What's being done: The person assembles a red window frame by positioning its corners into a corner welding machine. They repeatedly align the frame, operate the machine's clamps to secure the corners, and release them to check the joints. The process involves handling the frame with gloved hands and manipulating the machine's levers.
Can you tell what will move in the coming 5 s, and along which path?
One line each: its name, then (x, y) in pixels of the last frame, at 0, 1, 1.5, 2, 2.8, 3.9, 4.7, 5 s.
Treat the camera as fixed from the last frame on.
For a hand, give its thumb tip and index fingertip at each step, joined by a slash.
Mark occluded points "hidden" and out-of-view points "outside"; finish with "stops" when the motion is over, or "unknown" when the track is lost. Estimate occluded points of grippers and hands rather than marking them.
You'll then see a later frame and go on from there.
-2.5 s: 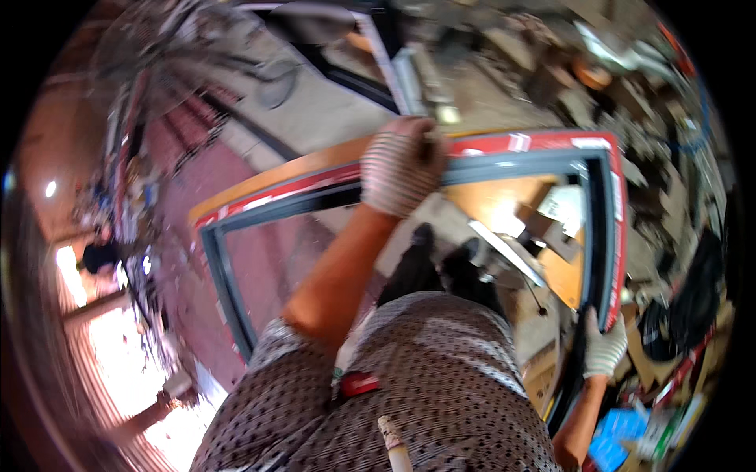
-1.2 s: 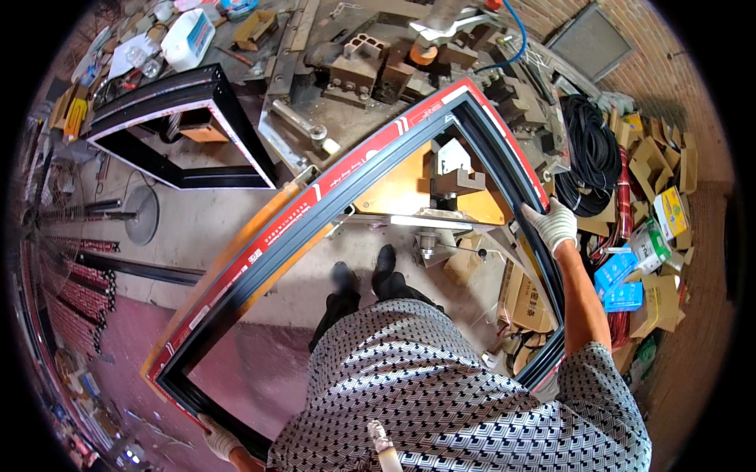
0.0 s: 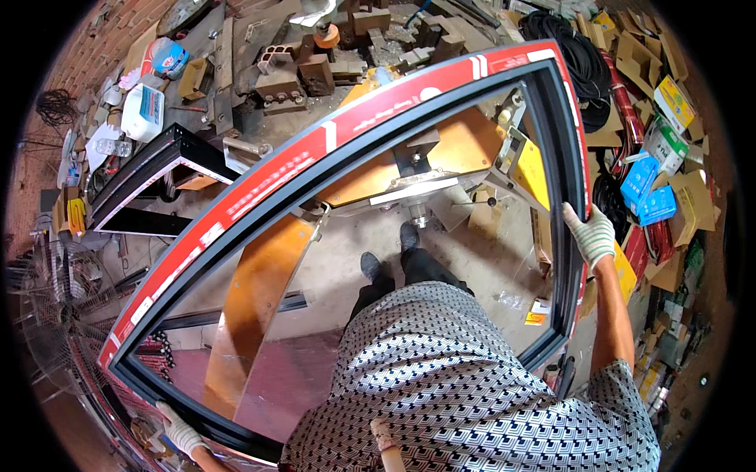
red and dark gray window frame: (313, 153) (474, 142) (477, 122) (458, 118) (440, 117) (474, 143) (467, 132) (456, 122)
left hand: (159, 401)/(165, 411) (267, 195)/(232, 233) (349, 123)/(295, 152) (353, 121)/(302, 142) (348, 127)/(305, 149) (334, 123)/(288, 137) (336, 123)/(290, 139) (337, 127)/(293, 144)
right hand: (565, 208)/(577, 205) (618, 318)/(620, 324) (598, 345)/(593, 354) (582, 360)/(580, 367) (579, 363)/(574, 371) (583, 355)/(582, 363) (600, 342)/(596, 352) (602, 329)/(605, 342)

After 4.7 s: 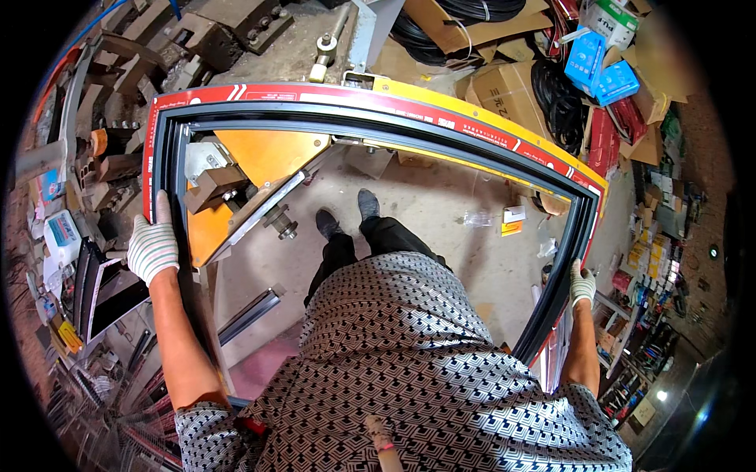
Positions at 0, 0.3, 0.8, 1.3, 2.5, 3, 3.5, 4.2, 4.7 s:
red and dark gray window frame: (295, 106) (275, 105) (216, 99) (207, 99) (208, 95) (216, 95) (210, 93) (205, 94) (204, 94)
left hand: (161, 193)/(147, 222) (162, 198)/(149, 227) (173, 194)/(162, 223) (176, 232)/(167, 246) (184, 233)/(166, 254) (187, 233)/(170, 255) (187, 232)/(168, 255) stops
right hand: (576, 258)/(576, 267) (574, 246)/(583, 257) (362, 117)/(387, 89) (369, 124)/(389, 95) (370, 127)/(392, 98) (377, 132)/(399, 102) (362, 128)/(379, 100) (344, 124)/(365, 94) (343, 123)/(364, 92)

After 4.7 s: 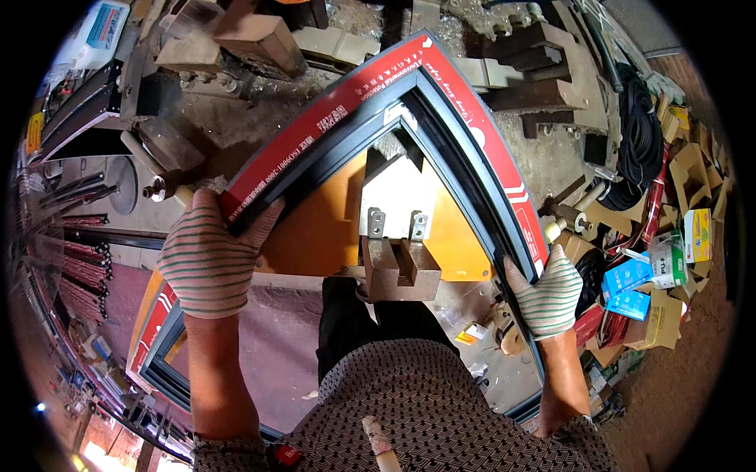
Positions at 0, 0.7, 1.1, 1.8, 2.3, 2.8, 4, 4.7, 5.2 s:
left hand: (275, 205)/(218, 204) (280, 199)/(221, 202) (286, 197)/(228, 200) (288, 194)/(230, 190) (288, 203)/(231, 202) (286, 204)/(226, 214) stops
right hand: (508, 263)/(539, 254) (505, 252)/(538, 241) (475, 190)/(511, 181) (478, 186)/(510, 174) (473, 191)/(510, 181) (467, 187)/(509, 190) (466, 185)/(511, 189) (469, 184)/(510, 178) (469, 182)/(510, 172)

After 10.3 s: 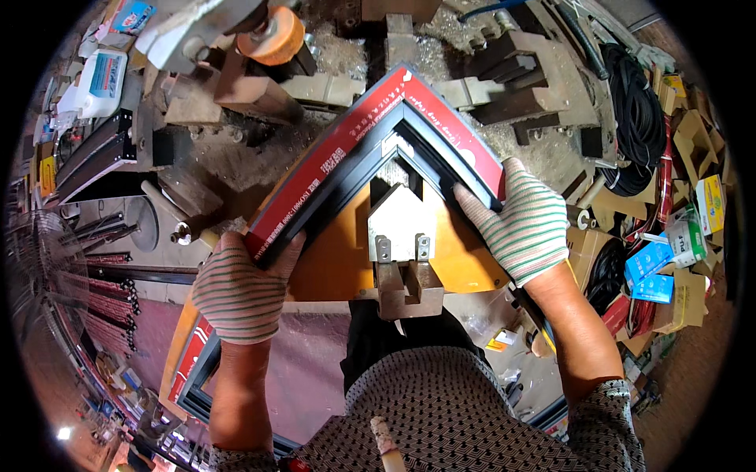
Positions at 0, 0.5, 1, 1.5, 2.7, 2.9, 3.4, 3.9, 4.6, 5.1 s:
red and dark gray window frame: (435, 120) (432, 125) (433, 128) (437, 126) (480, 186) (475, 176) (463, 161) (455, 139) stops
swing clamp arm with metal cylinder and orange pad: (201, 26) (201, 26) (201, 26) (201, 26) (201, 26) (201, 26) (201, 26) (201, 26) outside outside
left hand: (299, 238)/(248, 252) (297, 240)/(246, 256) (293, 246)/(247, 258) (303, 240)/(250, 253) (292, 210)/(229, 209) (295, 211)/(227, 209) (305, 214)/(246, 212) outside (560, 37)/outside (541, 14)/outside
right hand: (461, 193)/(503, 192) (459, 198)/(499, 196) (458, 198)/(504, 198) (460, 195)/(503, 193) (526, 274)/(552, 270) stops

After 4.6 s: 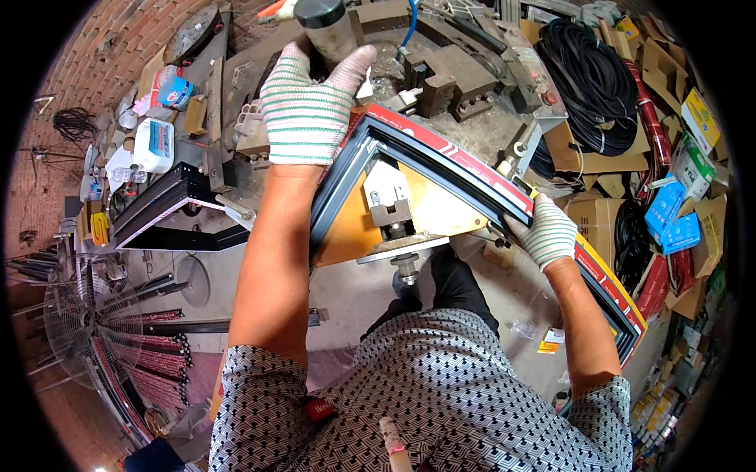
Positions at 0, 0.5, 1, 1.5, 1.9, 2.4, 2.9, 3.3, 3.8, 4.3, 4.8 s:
red and dark gray window frame: (419, 142) (418, 138) (411, 136) (407, 135) stops
swing clamp arm with metal cylinder and orange pad: (334, 38) (335, 34) (343, 63) stops
left hand: (374, 55)/(337, 40) (372, 50)/(338, 38) (257, 227)/(239, 214) (287, 275)/(264, 274) (289, 275)/(265, 273) (289, 277)/(263, 274) (289, 276)/(263, 272) (290, 276)/(264, 273) (290, 276)/(263, 274) (290, 277)/(262, 271) (292, 276)/(267, 282)

